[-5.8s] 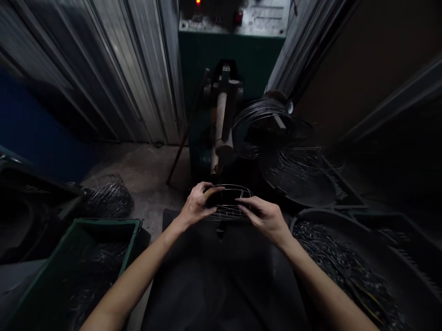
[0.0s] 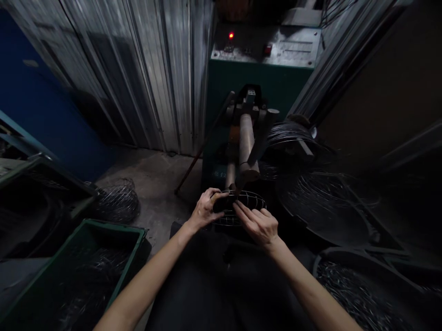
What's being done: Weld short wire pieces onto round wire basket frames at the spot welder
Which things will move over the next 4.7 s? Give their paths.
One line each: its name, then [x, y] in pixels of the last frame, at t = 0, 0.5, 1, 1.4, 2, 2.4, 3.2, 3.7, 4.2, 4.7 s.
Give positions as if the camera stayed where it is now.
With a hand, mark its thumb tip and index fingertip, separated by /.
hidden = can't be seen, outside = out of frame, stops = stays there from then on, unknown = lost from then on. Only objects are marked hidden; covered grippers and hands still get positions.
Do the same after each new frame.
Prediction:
round wire basket frame: [239, 208] [239, 207] [240, 222] [248, 222] [243, 226] [244, 220] [238, 207] [239, 209] [237, 218] [240, 225]
left hand: [223, 212]/[229, 194] [220, 213]/[217, 187] [217, 223]/[216, 201] [225, 225]/[232, 206] [224, 228]/[234, 208] [224, 222]/[231, 203] [220, 210]/[229, 193] [220, 211]/[222, 190] [217, 221]/[211, 198] [219, 226]/[220, 209]
right hand: [245, 213]/[232, 204] [304, 253]/[301, 237] outside [357, 307]/[355, 304] [253, 230]/[239, 222] [252, 223]/[239, 218] [246, 211]/[235, 209] [248, 213]/[235, 210] unknown

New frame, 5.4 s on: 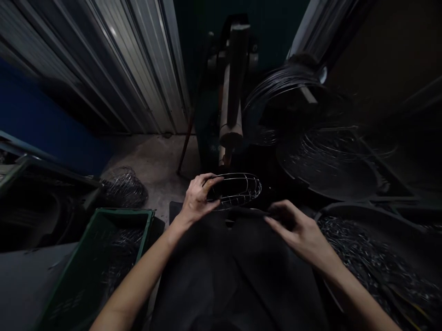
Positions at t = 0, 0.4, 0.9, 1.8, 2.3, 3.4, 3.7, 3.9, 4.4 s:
round wire basket frame: [232, 190] [234, 190] [232, 183] [230, 180] [230, 187] [234, 198] [231, 196] stops
left hand: [218, 197]/[222, 179] [214, 197]/[219, 178] [214, 192]/[216, 174] [211, 186]/[212, 167] [212, 193]/[203, 172] [220, 201]/[225, 181] [216, 200]/[219, 179] stops
right hand: [270, 217]/[268, 213] [240, 196]/[227, 189] [236, 191]/[225, 188] [233, 185]/[221, 182] [330, 280]/[338, 286] [245, 205]/[236, 195] [243, 199]/[227, 194] [238, 199]/[226, 192] [238, 198]/[229, 194]

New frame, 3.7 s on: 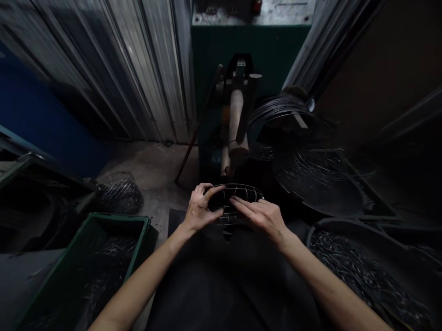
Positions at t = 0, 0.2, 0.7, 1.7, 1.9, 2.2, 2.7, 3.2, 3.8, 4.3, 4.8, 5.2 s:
round wire basket frame: [235, 203] [234, 203] [234, 201] [232, 190] [232, 187] [231, 188] [228, 194] [228, 214] [233, 213] [236, 208] [234, 201] [233, 194]
left hand: [220, 207]/[224, 187] [220, 208]/[224, 188] [220, 207]/[224, 188] [219, 195]/[221, 177] [218, 193]/[221, 175] [215, 195]/[214, 175] [211, 197]/[202, 178] [216, 212]/[214, 197] [220, 212]/[221, 196] [221, 207]/[224, 191] [220, 202]/[222, 187] [218, 199]/[221, 182]
right hand: [246, 207]/[232, 201] [242, 207]/[230, 200] [241, 206]/[233, 201] [234, 192]/[229, 190] [235, 191]/[229, 189] [237, 193]/[229, 190] [322, 288]/[332, 294] [335, 287]/[343, 301] [284, 257]/[281, 251] [239, 213]/[233, 205] [240, 205]/[231, 200] [239, 199]/[228, 195]

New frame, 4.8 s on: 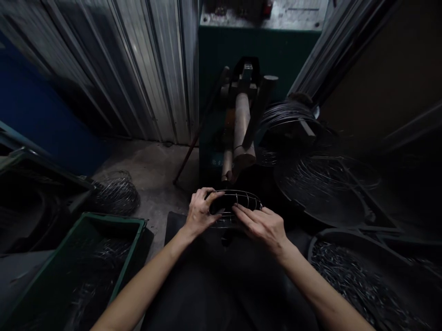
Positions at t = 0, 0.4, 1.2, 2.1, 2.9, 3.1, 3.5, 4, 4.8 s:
round wire basket frame: [235, 209] [234, 201] [235, 201] [228, 196] [235, 211] [236, 208] [246, 216] [240, 216] [232, 196]
left hand: [221, 209]/[223, 193] [218, 205]/[222, 187] [220, 200]/[220, 185] [212, 201]/[207, 179] [220, 219]/[207, 190] [220, 217]/[210, 190] [229, 220]/[237, 202] [223, 218]/[230, 197] [218, 201]/[223, 181]
right hand: [242, 213]/[233, 208] [241, 207]/[230, 202] [241, 206]/[226, 200] [324, 297]/[327, 297] [332, 311]/[339, 321] [366, 317]/[365, 325] [281, 250]/[275, 242] [250, 219]/[236, 213] [238, 201]/[228, 197]

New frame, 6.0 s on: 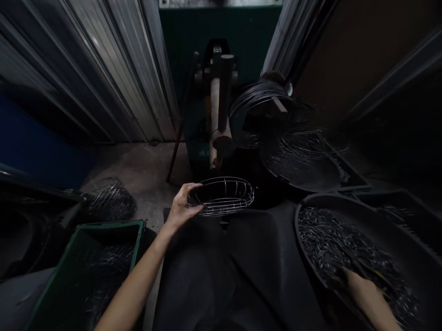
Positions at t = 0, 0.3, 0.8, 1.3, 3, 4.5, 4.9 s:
round wire basket frame: [221, 196] [222, 195] [230, 198] [225, 190] [223, 186] [226, 195] [223, 193]
left hand: [203, 203]/[200, 185] [205, 201]/[205, 184] [212, 203]/[220, 185] [208, 197]/[212, 177] [207, 193]/[205, 175] [210, 201]/[218, 181] [207, 199]/[214, 178]
right hand: [336, 273]/[333, 274] [325, 242]/[323, 239] [236, 199]/[229, 191] [233, 193]/[218, 190] unknown

